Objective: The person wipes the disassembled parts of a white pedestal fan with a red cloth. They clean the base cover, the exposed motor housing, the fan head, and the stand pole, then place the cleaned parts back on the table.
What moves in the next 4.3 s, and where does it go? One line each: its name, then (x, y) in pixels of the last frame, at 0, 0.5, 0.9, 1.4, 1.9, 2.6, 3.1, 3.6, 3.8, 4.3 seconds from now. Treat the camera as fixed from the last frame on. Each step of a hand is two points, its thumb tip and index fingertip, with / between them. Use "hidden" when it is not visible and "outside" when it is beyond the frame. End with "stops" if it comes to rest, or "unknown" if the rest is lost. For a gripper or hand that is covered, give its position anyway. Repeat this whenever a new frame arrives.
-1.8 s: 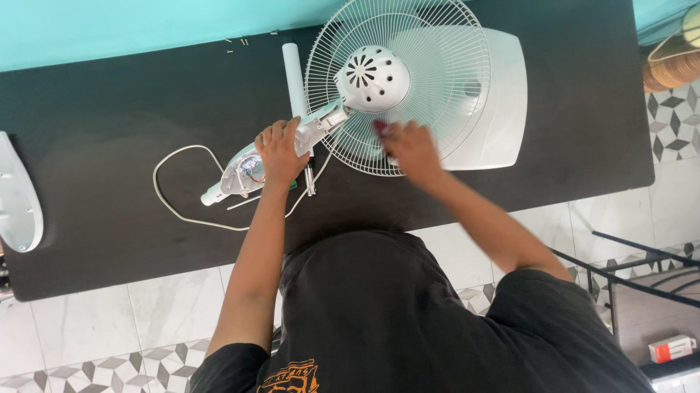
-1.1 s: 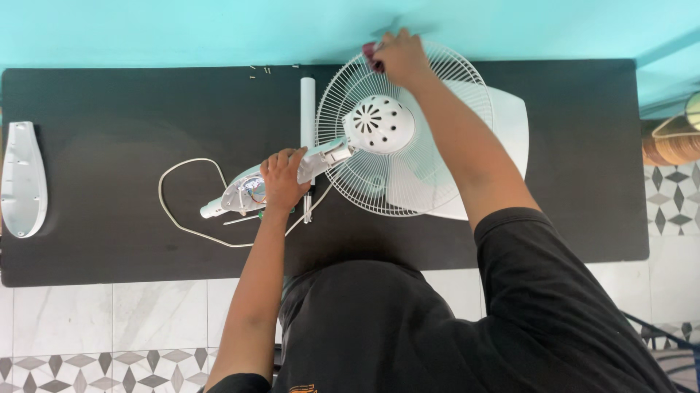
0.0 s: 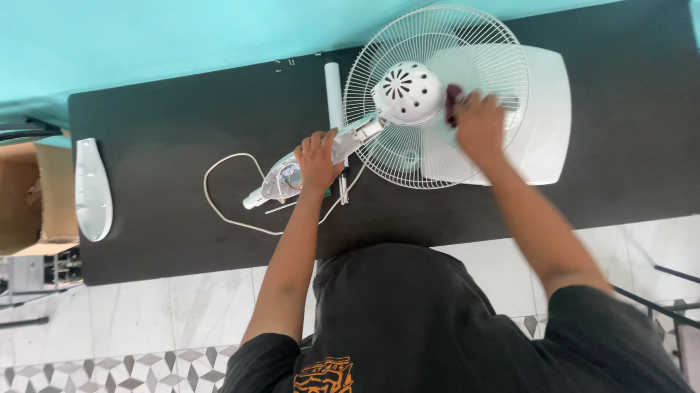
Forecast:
red cloth: (453, 104) (388, 136) (400, 137) (424, 136) (433, 133) (436, 156) (448, 147) (442, 131) (479, 93) (492, 70)
white fan head with grille, neck and cord: (407, 95) (417, 91) (418, 91) (418, 90) (416, 89) (409, 88) (406, 90) (402, 106) (399, 110) (417, 133)
left hand: (342, 159)/(338, 128) (342, 165)/(342, 128) (346, 168)/(342, 129) (346, 167)/(343, 128) (345, 164)/(342, 127) (345, 159)/(338, 127) (357, 158)/(333, 122) (414, 125)/(378, 79) (409, 129)/(376, 83) (426, 160)/(401, 112)
right hand: (466, 116)/(462, 109) (388, 154)/(388, 145) (402, 151)/(398, 143) (429, 146)/(424, 139) (444, 146)/(437, 136) (454, 165)/(442, 153) (467, 156)/(455, 146) (461, 140)/(446, 132) (494, 114)/(480, 93) (505, 94)/(492, 68)

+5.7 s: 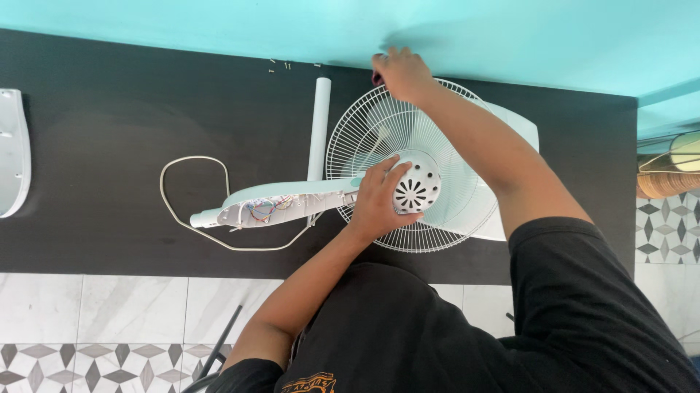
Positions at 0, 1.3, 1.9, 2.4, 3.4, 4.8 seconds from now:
red cloth: (377, 76) (400, 106) (388, 228) (335, 240) (338, 248) (338, 242)
white fan head with grille, neck and cord: (410, 186) (408, 186) (394, 176) (405, 188) (440, 167) (440, 167)
white stand pole with chrome end: (317, 152) (317, 152) (317, 152) (317, 152) (317, 152) (188, 157)
left hand: (421, 217)/(408, 166) (415, 218)/(401, 165) (393, 205)/(381, 149) (403, 219)/(395, 162) (337, 135)/(316, 125) (215, 154)/(185, 132)
right hand: (387, 82)/(376, 68) (419, 107)/(399, 99) (397, 239)/(395, 215) (345, 242)/(344, 225) (339, 263)/(344, 239) (336, 256)/(345, 233)

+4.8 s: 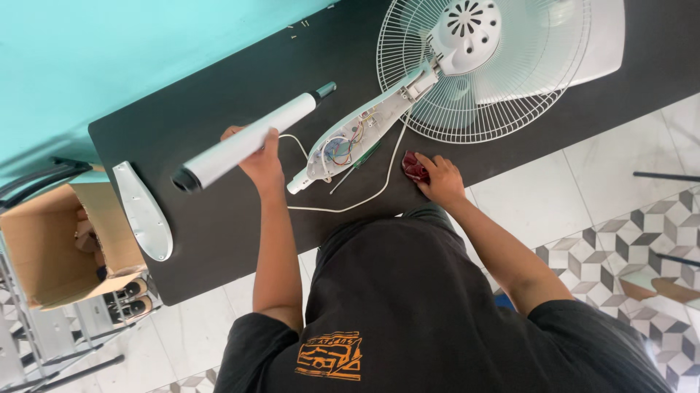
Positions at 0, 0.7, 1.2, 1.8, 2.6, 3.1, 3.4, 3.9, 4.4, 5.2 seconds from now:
red cloth: (415, 167) (505, 136) (582, 129) (504, 167) (471, 160) (482, 148) (479, 167) (534, 136) (538, 102) (486, 158)
white stand pole with chrome end: (255, 138) (418, 201) (474, 182) (437, 152) (435, 161) (433, 165) (437, 171) (440, 166) (445, 173) (432, 177)
left hand: (272, 130)/(241, 123) (437, 221)/(424, 178) (453, 236)/(462, 208) (435, 222)/(425, 189) (427, 226)/(424, 192) (422, 234)/(424, 196) (421, 236)/(421, 198) (422, 233)/(416, 197) (430, 231)/(419, 200) (417, 221)/(412, 194)
right hand: (418, 182)/(417, 155) (524, 124)/(488, 111) (594, 135)/(552, 107) (506, 176)/(509, 147) (465, 168)/(470, 149) (475, 159)/(481, 136) (481, 179)/(482, 161) (526, 156)/(539, 120) (536, 121)/(542, 88) (489, 179)/(489, 149)

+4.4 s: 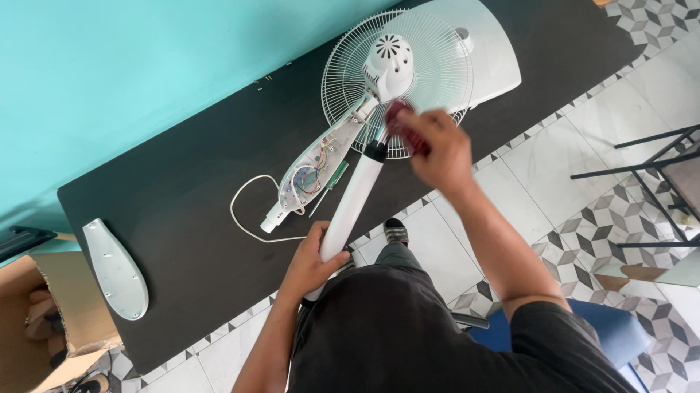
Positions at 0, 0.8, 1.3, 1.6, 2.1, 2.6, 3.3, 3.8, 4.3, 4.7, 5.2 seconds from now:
red cloth: (406, 128) (370, 177) (375, 160) (362, 190) (357, 192) (363, 181) (388, 166) (384, 178) (361, 195) (387, 172) (390, 150)
white stand pole with chrome end: (354, 200) (345, 204) (342, 205) (341, 207) (338, 207) (340, 201) (352, 198) (353, 198) (344, 202) (355, 196) (352, 200)
left hand: (348, 255)/(336, 227) (336, 247)/(330, 223) (334, 254)/(322, 227) (334, 254)/(320, 226) (336, 253)/(319, 225) (330, 245)/(319, 223) (339, 244)/(327, 219) (346, 245)/(329, 216) (348, 247)/(333, 225) (346, 237)/(340, 218) (348, 245)/(327, 219)
right hand: (412, 143)/(402, 115) (381, 197)/(365, 169) (377, 187)/(370, 151) (369, 206)/(355, 179) (362, 209)/(348, 183) (370, 197)/(353, 171) (388, 188)/(378, 162) (386, 198)/(376, 169) (369, 215)/(355, 189) (390, 190)/(380, 161) (399, 175)/(384, 144)

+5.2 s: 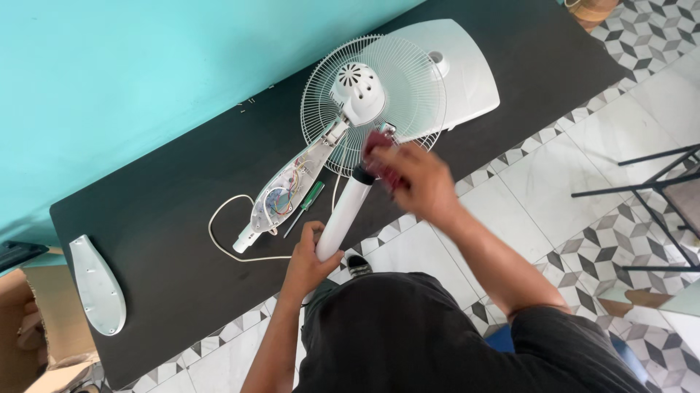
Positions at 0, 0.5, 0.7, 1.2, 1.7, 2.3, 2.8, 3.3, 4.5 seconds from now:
red cloth: (382, 159) (363, 188) (366, 193) (363, 191) (353, 200) (345, 223) (368, 185) (405, 148) (390, 162)
white stand pole with chrome end: (347, 209) (344, 208) (344, 212) (341, 209) (338, 210) (343, 208) (340, 211) (346, 213) (339, 227)
left hand: (342, 252)/(322, 227) (340, 244)/(327, 218) (341, 247)/(327, 221) (340, 245)/(324, 219) (339, 242)/(324, 218) (336, 245)/(319, 221) (336, 246)/(319, 222) (338, 250)/(323, 225) (341, 270)/(334, 237)
right hand: (390, 185)/(375, 154) (380, 214)/(358, 186) (380, 207)/(361, 182) (378, 213)/(355, 186) (366, 221)/(343, 199) (365, 235)/(340, 216) (383, 200)/(360, 174) (408, 179)/(395, 144) (399, 179)/(385, 149)

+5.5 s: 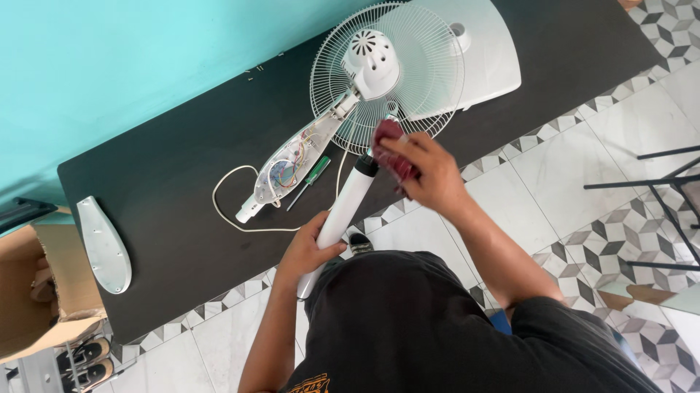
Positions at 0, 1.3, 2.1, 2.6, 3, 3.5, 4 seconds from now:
red cloth: (393, 152) (420, 179) (420, 178) (417, 178) (373, 245) (347, 250) (357, 187)
white stand pole with chrome end: (346, 204) (352, 209) (362, 222) (364, 204) (331, 201) (281, 189) (341, 185)
left hand: (345, 247)/(343, 214) (342, 238)/(346, 223) (347, 253)/(349, 226) (330, 216)/(310, 200) (315, 193)/(343, 189) (277, 196)/(303, 192) (318, 202)/(336, 179)
right hand: (399, 170)/(387, 141) (419, 164)/(385, 149) (425, 185)/(402, 163) (414, 199)/(416, 181) (365, 262)/(366, 244) (363, 266)/(333, 250) (367, 207)/(349, 186)

